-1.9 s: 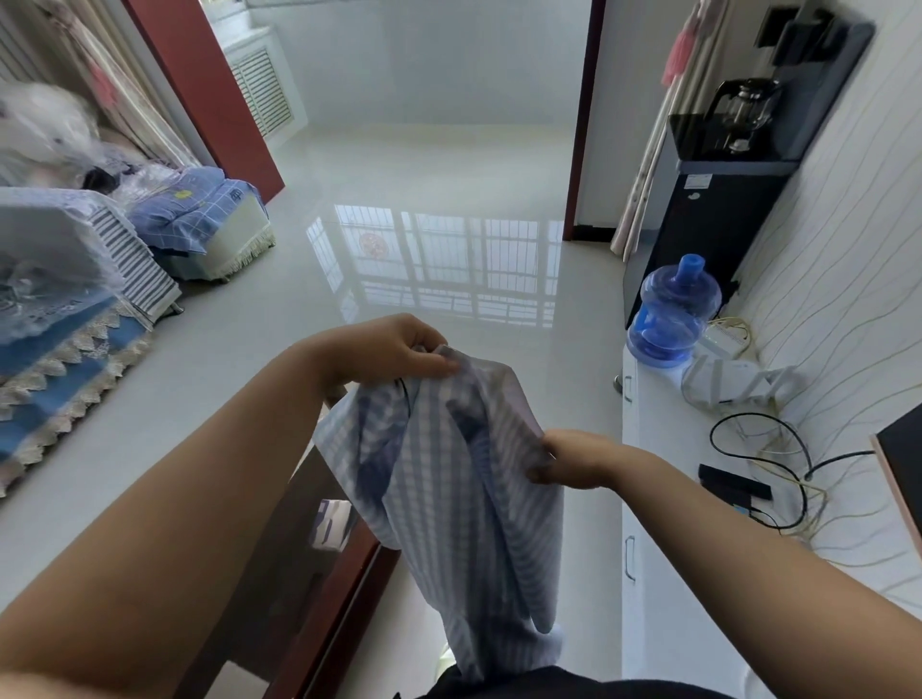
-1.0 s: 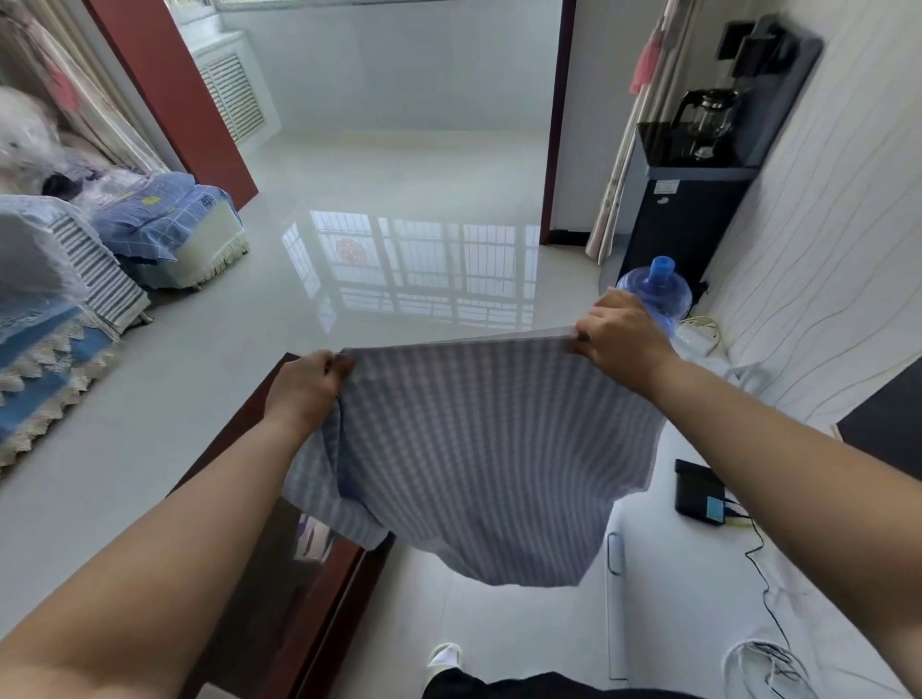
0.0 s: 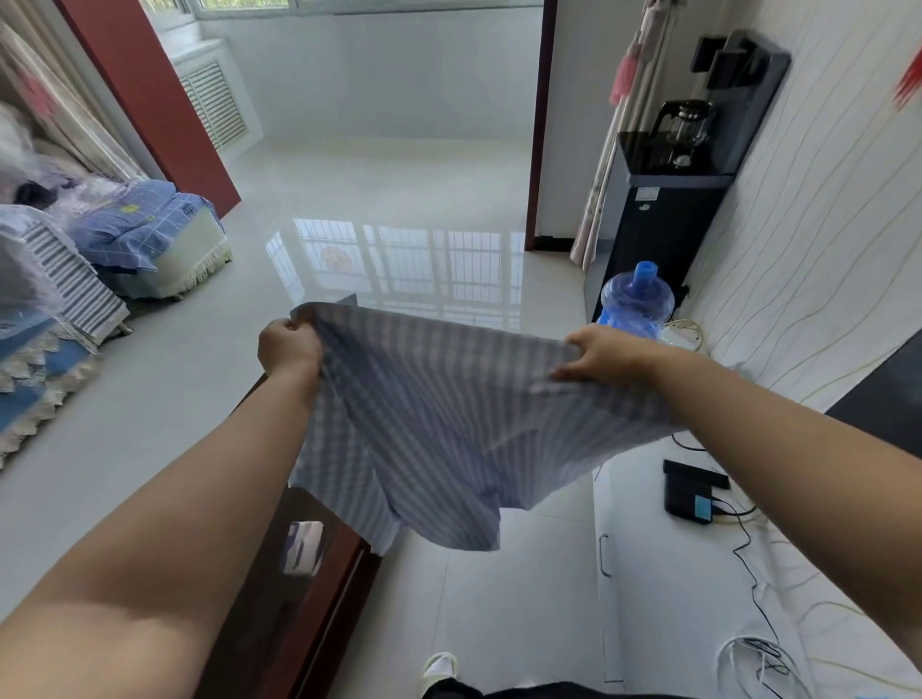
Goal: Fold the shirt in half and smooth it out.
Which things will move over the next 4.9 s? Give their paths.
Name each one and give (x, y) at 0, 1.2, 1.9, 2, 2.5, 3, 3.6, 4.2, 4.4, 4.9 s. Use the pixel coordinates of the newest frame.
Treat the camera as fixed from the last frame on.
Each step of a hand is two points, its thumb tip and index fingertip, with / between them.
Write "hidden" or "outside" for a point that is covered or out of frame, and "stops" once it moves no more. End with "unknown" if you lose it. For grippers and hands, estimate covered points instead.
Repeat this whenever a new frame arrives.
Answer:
blue and white checked shirt: (461, 418) (463, 476) (462, 466) (462, 464) (459, 463) (486, 494) (448, 455) (480, 440) (475, 450) (440, 498)
left hand: (299, 306)/(307, 341) (471, 399)/(444, 397) (435, 364)/(410, 384) (434, 364)/(413, 383) (440, 379)/(424, 387) (451, 388)/(449, 398) (405, 311)/(421, 315) (432, 357)/(447, 273) (460, 382)/(448, 312) (436, 398)/(444, 396)
right hand: (549, 374)/(564, 373) (449, 389)/(442, 397) (540, 390)/(515, 384) (541, 411)/(514, 396) (521, 383)/(517, 397) (522, 301)/(516, 350) (500, 445)/(497, 436) (467, 333)/(462, 322) (451, 335)/(454, 342) (519, 359)/(516, 376)

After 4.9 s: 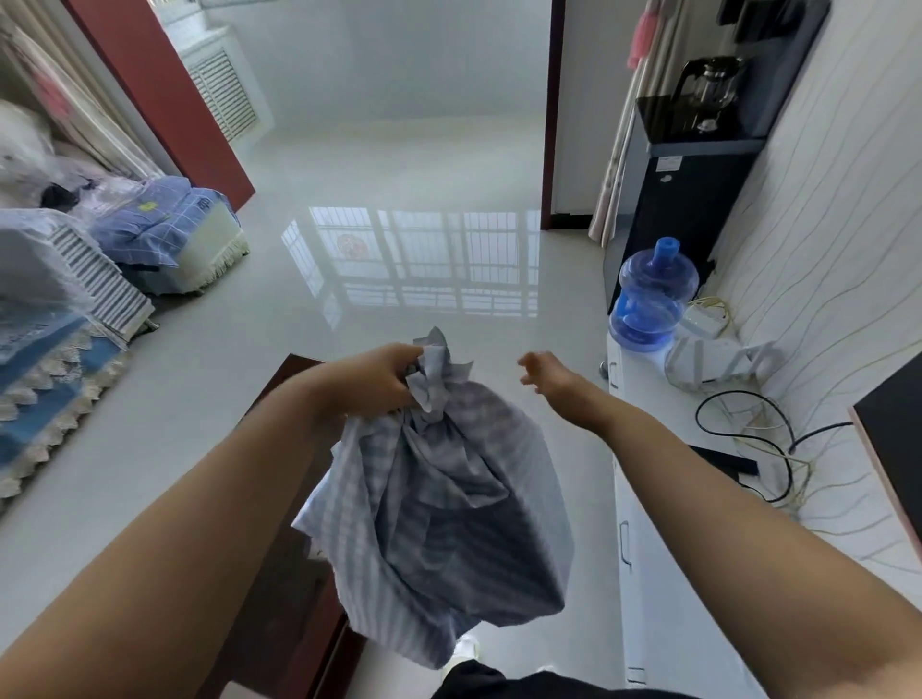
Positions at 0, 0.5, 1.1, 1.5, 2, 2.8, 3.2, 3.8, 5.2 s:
blue and white checked shirt: (439, 504) (431, 477) (419, 527) (423, 501) (441, 496) (436, 469) (446, 455) (492, 391) (462, 499)
left hand: (434, 399)/(443, 398) (277, 346)/(260, 342) (419, 410)/(438, 393) (407, 382)/(423, 325) (420, 403)/(446, 348) (415, 376)/(418, 383) (423, 369)/(424, 366) (324, 315)/(291, 315) (444, 357)/(460, 363)
right hand: (524, 354)/(523, 370) (596, 401)/(592, 436) (405, 415)/(386, 332) (406, 405)/(420, 365) (437, 343)/(448, 358) (468, 328)/(470, 336) (477, 309)/(478, 322) (677, 256)/(673, 266) (443, 373)/(444, 366)

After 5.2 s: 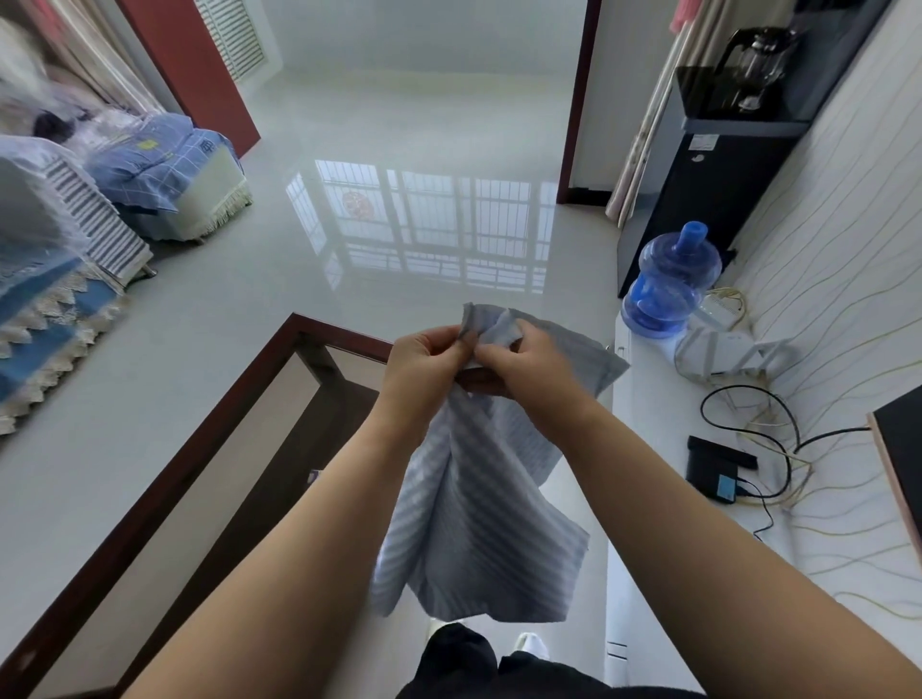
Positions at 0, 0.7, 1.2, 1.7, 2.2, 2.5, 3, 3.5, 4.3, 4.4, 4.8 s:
blue and white checked shirt: (483, 483) (520, 449) (508, 483) (488, 476) (507, 438) (526, 429) (544, 424) (537, 436) (584, 424) (574, 422) (571, 426)
left hand: (473, 332)/(489, 341) (488, 318)/(500, 342) (490, 336)/(490, 354) (471, 327)/(461, 319) (470, 369)/(457, 385) (459, 409)/(455, 401) (442, 373)/(421, 378) (505, 402)/(468, 381) (474, 399)/(462, 395) (479, 406)/(481, 387) (493, 393)/(498, 409)
right hand: (471, 349)/(471, 342) (491, 308)/(512, 280) (499, 317)/(517, 313) (472, 319)/(485, 322) (471, 281)/(478, 284) (512, 256)/(517, 261) (582, 197)/(594, 216) (510, 182)/(531, 212) (603, 157)/(627, 184) (596, 162)/(622, 188) (555, 187)/(577, 207)

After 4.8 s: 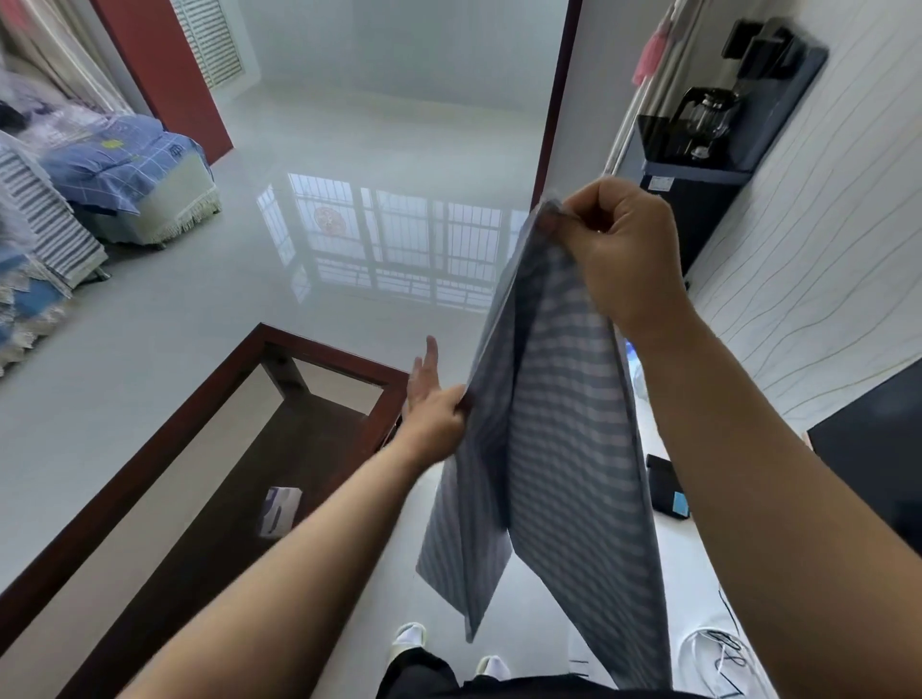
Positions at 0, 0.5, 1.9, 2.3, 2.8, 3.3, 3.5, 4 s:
blue and white checked shirt: (545, 432) (551, 455) (595, 395) (563, 412) (560, 412) (566, 414) (556, 426) (541, 462)
left hand: (468, 402)/(473, 418) (524, 375)/(536, 347) (521, 402)/(508, 399) (463, 378)/(454, 385) (464, 416)/(466, 421) (457, 390)/(464, 395) (485, 376)/(473, 392) (543, 376)/(539, 395)
right hand: (537, 209)/(556, 229) (572, 268)/(583, 262) (673, 182)/(691, 192) (689, 204)/(703, 218) (671, 209)/(684, 222) (707, 215)/(714, 226) (731, 222)/(741, 222) (713, 241)/(742, 217)

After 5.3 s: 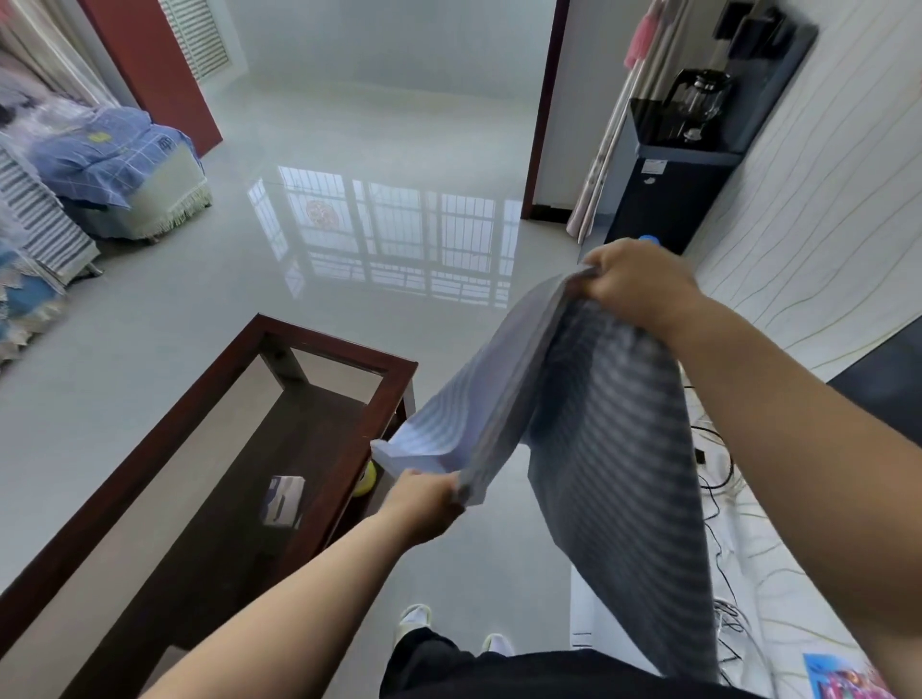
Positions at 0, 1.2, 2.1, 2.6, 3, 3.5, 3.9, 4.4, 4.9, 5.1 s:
blue and white checked shirt: (569, 418) (556, 376) (535, 388) (510, 413) (528, 468) (545, 492) (538, 395) (494, 360) (401, 436) (396, 456)
left hand: (463, 493)/(459, 490) (471, 456)/(451, 448) (280, 462)/(294, 454) (255, 512)/(248, 488) (511, 416)/(491, 414) (501, 426)/(483, 395) (404, 454)/(395, 420) (289, 350)/(296, 351) (325, 321)/(284, 309) (381, 358)/(335, 355)
right hand: (576, 277)/(577, 287) (598, 174)/(603, 209) (613, 241)/(601, 239) (549, 308)/(538, 310) (487, 369)/(476, 375) (523, 338)/(510, 342) (541, 233)/(530, 232) (590, 186)/(593, 196) (566, 388)/(583, 404) (572, 425)/(574, 414)

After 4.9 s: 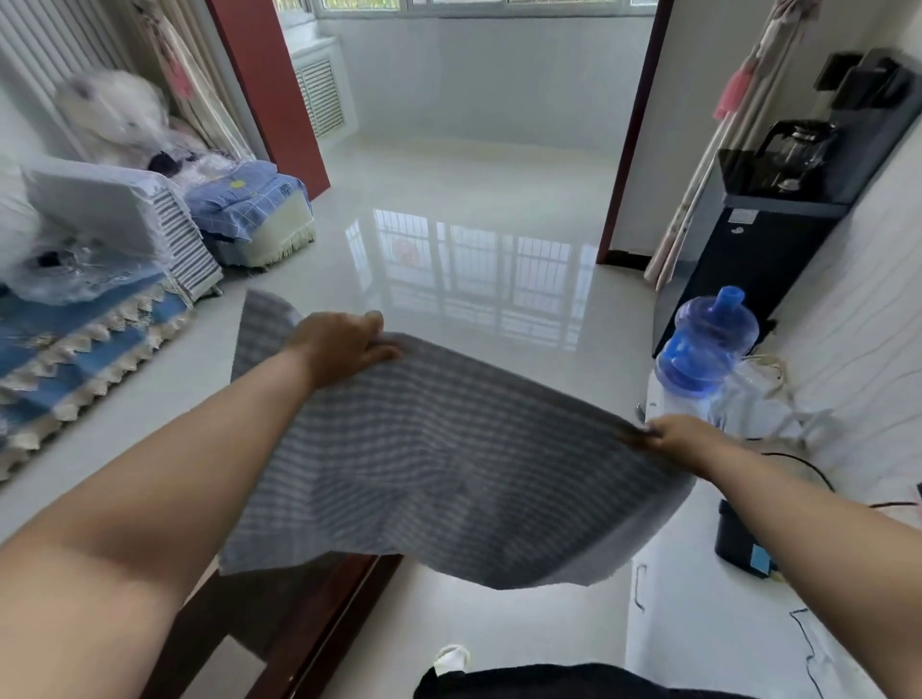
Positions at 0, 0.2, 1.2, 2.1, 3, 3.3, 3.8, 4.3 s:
blue and white checked shirt: (454, 461) (447, 480) (515, 473) (520, 517) (539, 458) (555, 408) (600, 370) (589, 423)
left hand: (398, 347)/(365, 333) (443, 385)/(403, 378) (455, 391)/(450, 385) (565, 381)/(565, 390) (485, 461)/(477, 449) (459, 481)/(455, 449) (430, 401)/(443, 393) (452, 478)/(433, 477)
right hand: (623, 434)/(642, 454) (629, 474)/(632, 465) (558, 435)/(568, 449) (556, 411)/(548, 362) (598, 313)/(594, 321) (642, 244)/(644, 274) (735, 164)/(725, 207) (755, 241)/(738, 264)

